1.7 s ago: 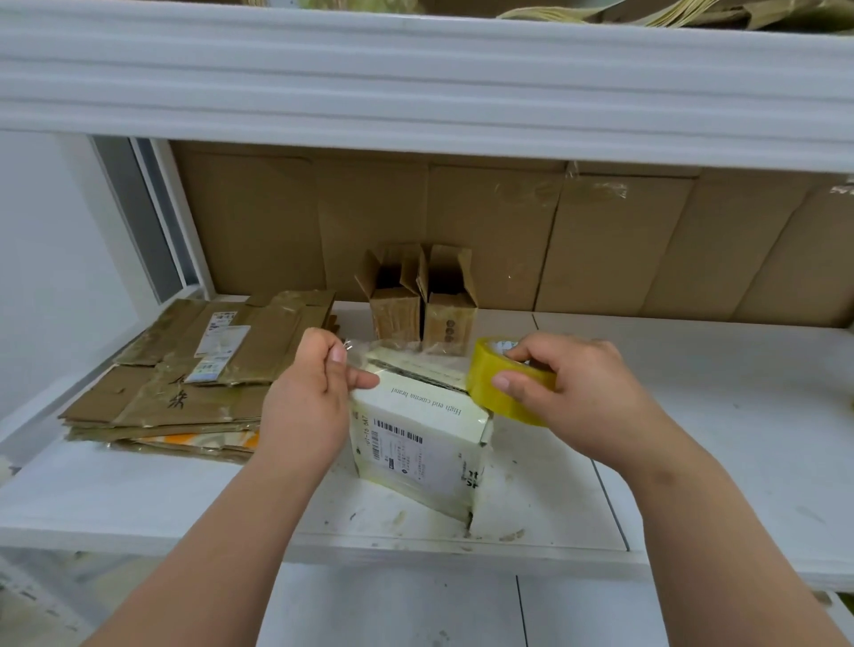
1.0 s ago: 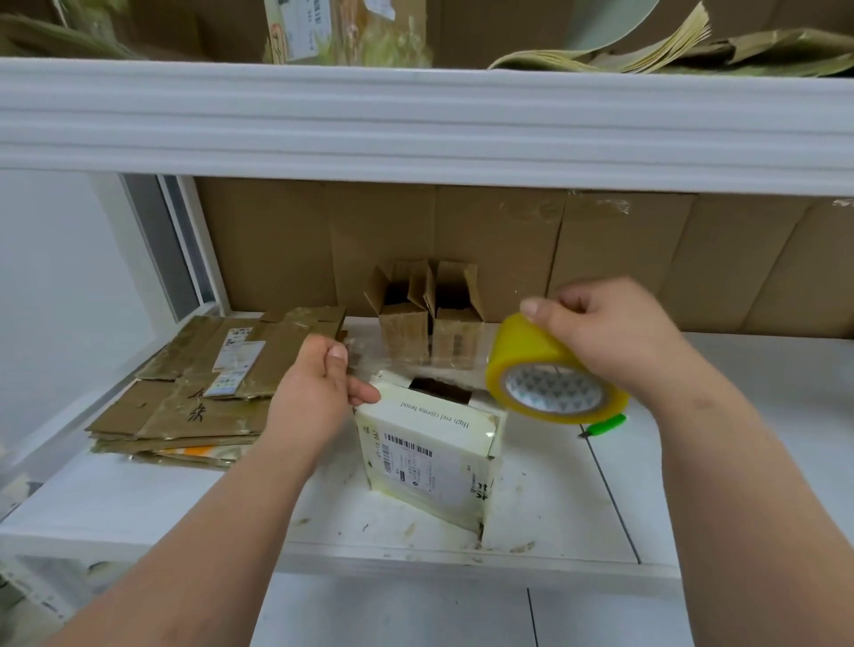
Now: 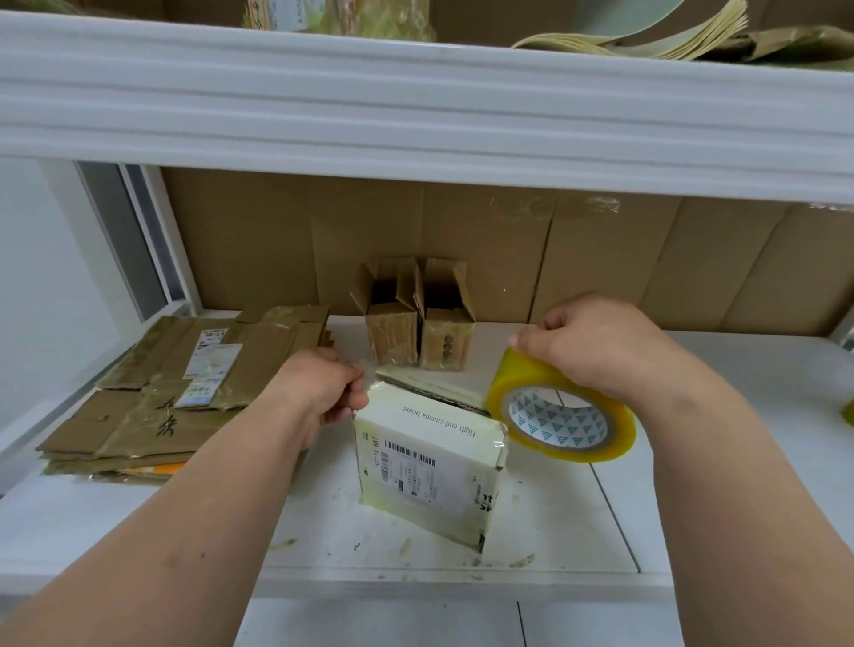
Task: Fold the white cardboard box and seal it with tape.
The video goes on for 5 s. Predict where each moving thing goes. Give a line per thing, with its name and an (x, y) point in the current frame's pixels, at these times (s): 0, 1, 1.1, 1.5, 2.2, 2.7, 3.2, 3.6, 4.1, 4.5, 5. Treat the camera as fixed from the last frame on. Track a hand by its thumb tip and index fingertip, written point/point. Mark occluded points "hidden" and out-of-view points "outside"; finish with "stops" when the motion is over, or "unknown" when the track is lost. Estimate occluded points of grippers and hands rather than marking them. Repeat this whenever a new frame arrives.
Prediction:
white cardboard box: (430, 456) (431, 456) (432, 457) (436, 464) (435, 462) (436, 459) (460, 461) (444, 478) (425, 423) (417, 426) (413, 409)
yellow tape roll: (559, 410) (562, 410) (562, 409) (563, 413) (616, 419) (608, 494) (569, 498) (556, 498) (473, 506) (472, 531) (466, 518)
left hand: (352, 366)/(361, 370) (382, 370)/(376, 410) (383, 374)/(368, 367) (442, 413)/(435, 350) (438, 412)/(436, 358) (435, 404)/(433, 362) (474, 405)/(469, 363) (496, 434)/(479, 361) (453, 415)/(446, 363) (437, 403)/(431, 377) (414, 427)/(392, 397)
right hand: (509, 328)/(548, 364) (511, 330)/(533, 361) (512, 331)/(533, 360) (523, 336)/(545, 364) (617, 364)/(609, 387) (593, 433)/(607, 457) (550, 438)/(555, 463) (561, 445)/(557, 464) (494, 501)/(468, 500) (494, 539)/(466, 529) (476, 515)/(458, 516)

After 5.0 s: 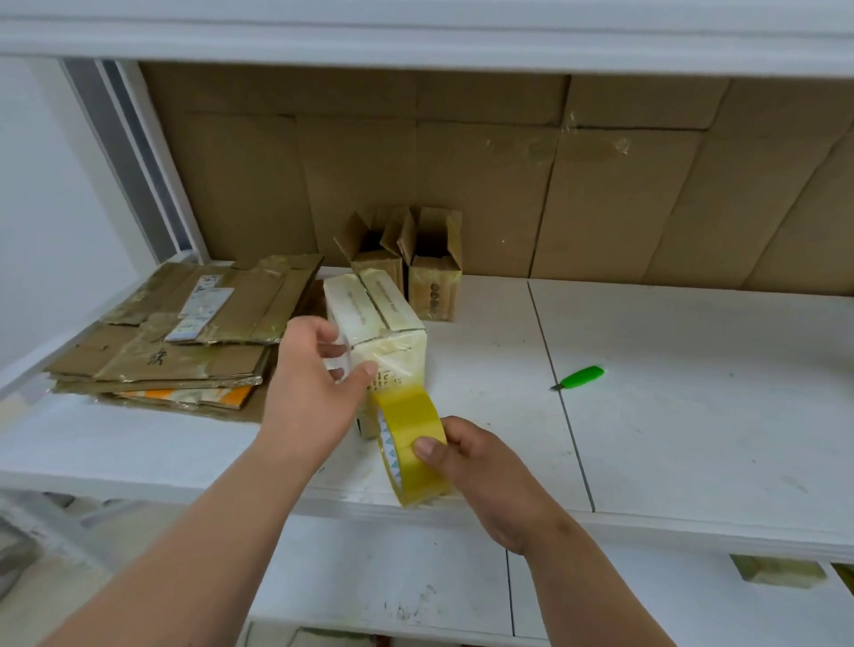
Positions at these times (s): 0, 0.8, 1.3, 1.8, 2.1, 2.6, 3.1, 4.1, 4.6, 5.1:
yellow tape roll: (410, 444) (415, 451) (416, 448) (418, 449) (419, 449) (420, 448) (417, 450) (418, 449) (423, 453) (432, 438)
green utility knife: (578, 379) (578, 379) (558, 388) (459, 371) (420, 377) (404, 376) (481, 376) (503, 402) stops
left hand: (370, 359)/(346, 329) (389, 394)/(394, 392) (386, 390)/(395, 393) (395, 392)/(396, 394) (388, 398)/(392, 395) (390, 396)/(398, 396) (392, 405)/(391, 397) (352, 358)/(309, 328) (388, 364)/(375, 312) (395, 372)/(389, 356)
right hand: (416, 440)/(406, 443) (496, 422)/(478, 401) (583, 395)/(565, 383) (458, 368)/(427, 353) (427, 366)/(411, 371) (411, 367)/(399, 373) (494, 373)/(477, 373) (400, 386)/(398, 389) (411, 394)/(415, 397) (411, 381)/(412, 385)

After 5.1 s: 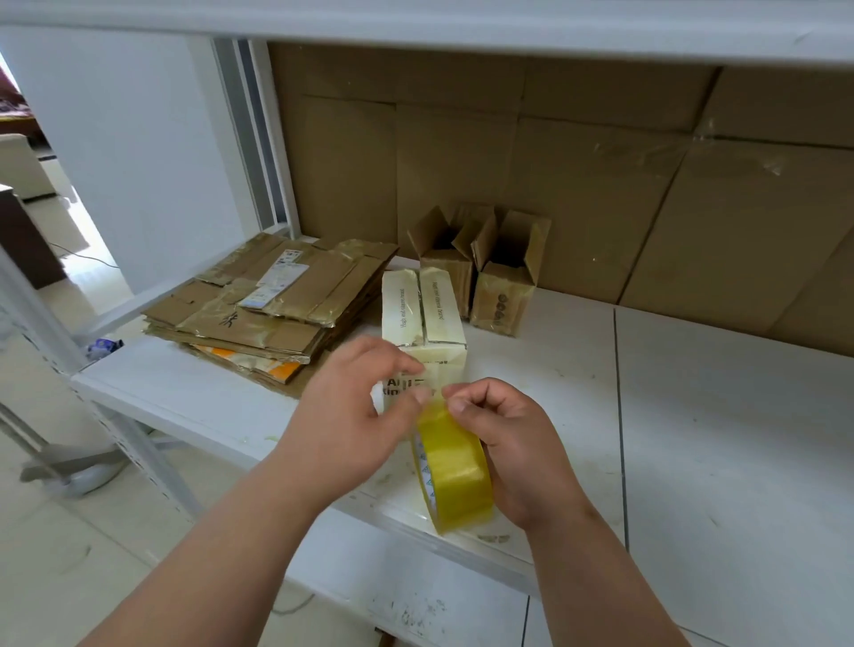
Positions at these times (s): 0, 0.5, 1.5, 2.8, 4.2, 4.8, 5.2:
yellow tape roll: (451, 470) (473, 484) (541, 374) (511, 391) (494, 396) (502, 402) (474, 429)
left hand: (425, 389)/(425, 369) (448, 419)/(440, 423) (377, 315)/(383, 328) (372, 352)/(370, 365) (406, 354)/(403, 313) (400, 351)/(387, 306) (372, 334)/(372, 305)
right hand: (441, 401)/(442, 407) (445, 413)/(442, 420) (584, 354)/(540, 353) (464, 350)/(486, 358) (433, 340)/(458, 353) (461, 350)/(469, 336) (459, 396)/(452, 372)

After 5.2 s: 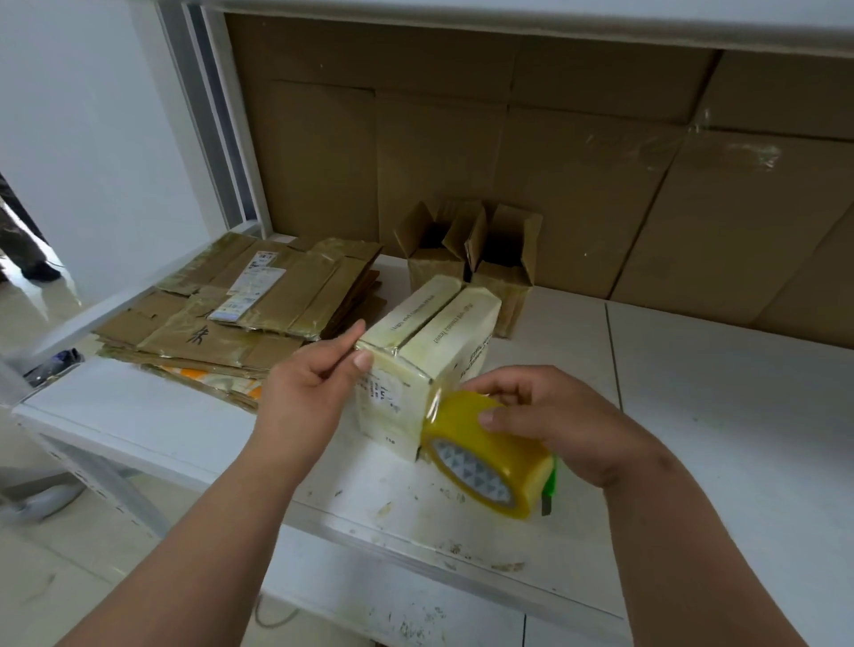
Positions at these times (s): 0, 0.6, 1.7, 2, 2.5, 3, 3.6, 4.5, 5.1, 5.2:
white cardboard box: (427, 360) (451, 351) (456, 360) (456, 360) (456, 360) (456, 360) (456, 360) (437, 357) (431, 355) (431, 353)
yellow tape roll: (486, 455) (428, 460) (410, 475) (410, 474) (409, 473) (408, 470) (404, 467) (417, 480) (408, 478) (405, 477)
green utility knife: (550, 486) (550, 486) (531, 475) (526, 472) (437, 392) (427, 388) (464, 388) (490, 461) stops
left hand: (366, 352)/(364, 319) (413, 342)/(363, 293) (401, 392)/(390, 410) (391, 391)/(394, 409) (390, 402)/(392, 408) (389, 400)/(394, 407) (389, 394)/(391, 401) (389, 405)/(399, 424) (400, 401)/(402, 421) (399, 400)/(400, 422)
right hand: (469, 420)/(456, 390) (415, 446)/(419, 395) (519, 457)/(487, 412) (546, 466)/(518, 444) (450, 388)/(428, 373) (433, 376)/(429, 399) (475, 381)/(480, 407) (403, 367)/(431, 320) (408, 370)/(429, 327) (413, 368)/(428, 314)

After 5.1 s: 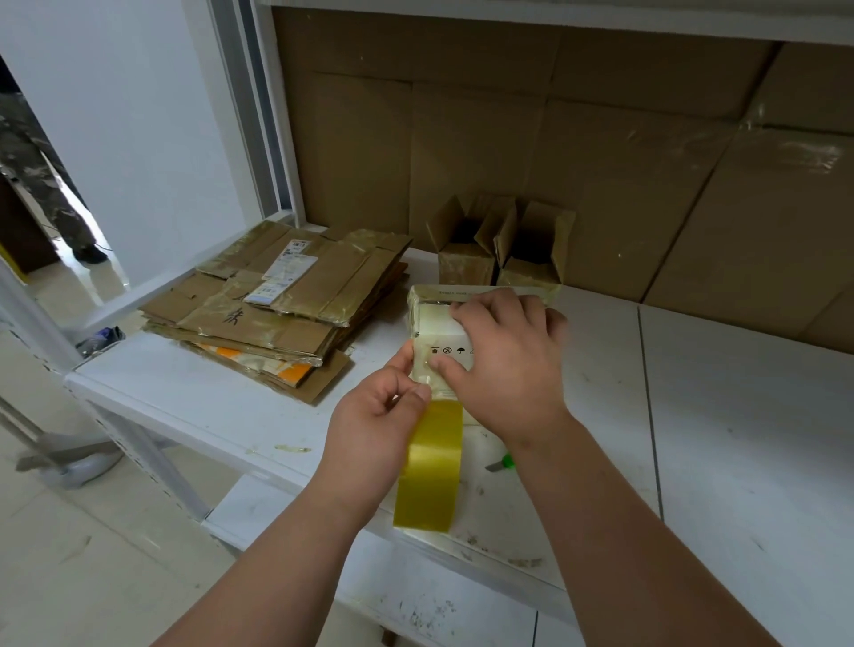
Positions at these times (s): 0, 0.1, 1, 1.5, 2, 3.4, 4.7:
white cardboard box: (458, 347) (458, 345) (468, 348) (478, 358) (508, 354) stops
yellow tape roll: (430, 466) (427, 464) (428, 452) (408, 462) (492, 442) (637, 360) (658, 362)
left hand: (426, 390)/(427, 409) (425, 389)/(424, 410) (407, 375)/(412, 390) (397, 353)/(408, 367) (435, 325)/(452, 336) (421, 314)/(372, 296) (442, 313)/(425, 286)
right hand: (434, 361)/(456, 319) (440, 358)/(457, 306) (460, 379)/(522, 323) (499, 355)/(526, 324) (495, 537)/(480, 490) (641, 345)/(619, 336) (704, 326)/(631, 317)

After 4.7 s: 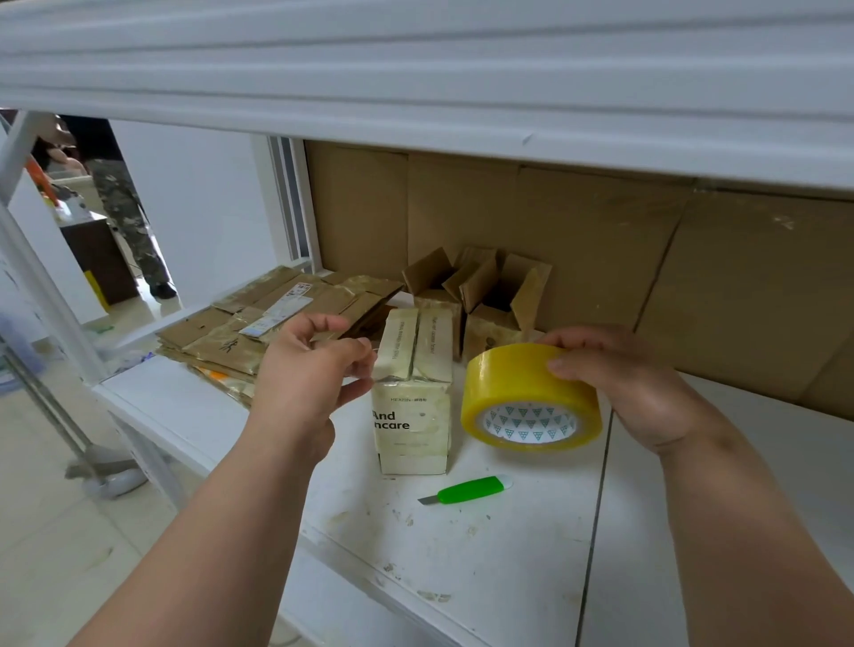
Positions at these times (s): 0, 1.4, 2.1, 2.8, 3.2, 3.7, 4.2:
white cardboard box: (414, 390) (414, 390) (413, 384) (405, 380) (403, 379) (425, 359) (438, 362)
yellow tape roll: (531, 399) (508, 417) (482, 439) (454, 449) (463, 443) (437, 443) (413, 435)
left hand: (363, 347)/(348, 323) (363, 375)/(359, 378) (378, 361)/(379, 347) (375, 369)/(375, 351) (375, 361)/(376, 351) (395, 349)/(379, 314) (405, 355)/(409, 312)
right hand: (557, 367)/(521, 358) (481, 366)/(490, 386) (478, 382)/(489, 408) (413, 377)/(449, 360) (424, 385)/(437, 358) (428, 400)/(434, 365) (419, 435)/(428, 411)

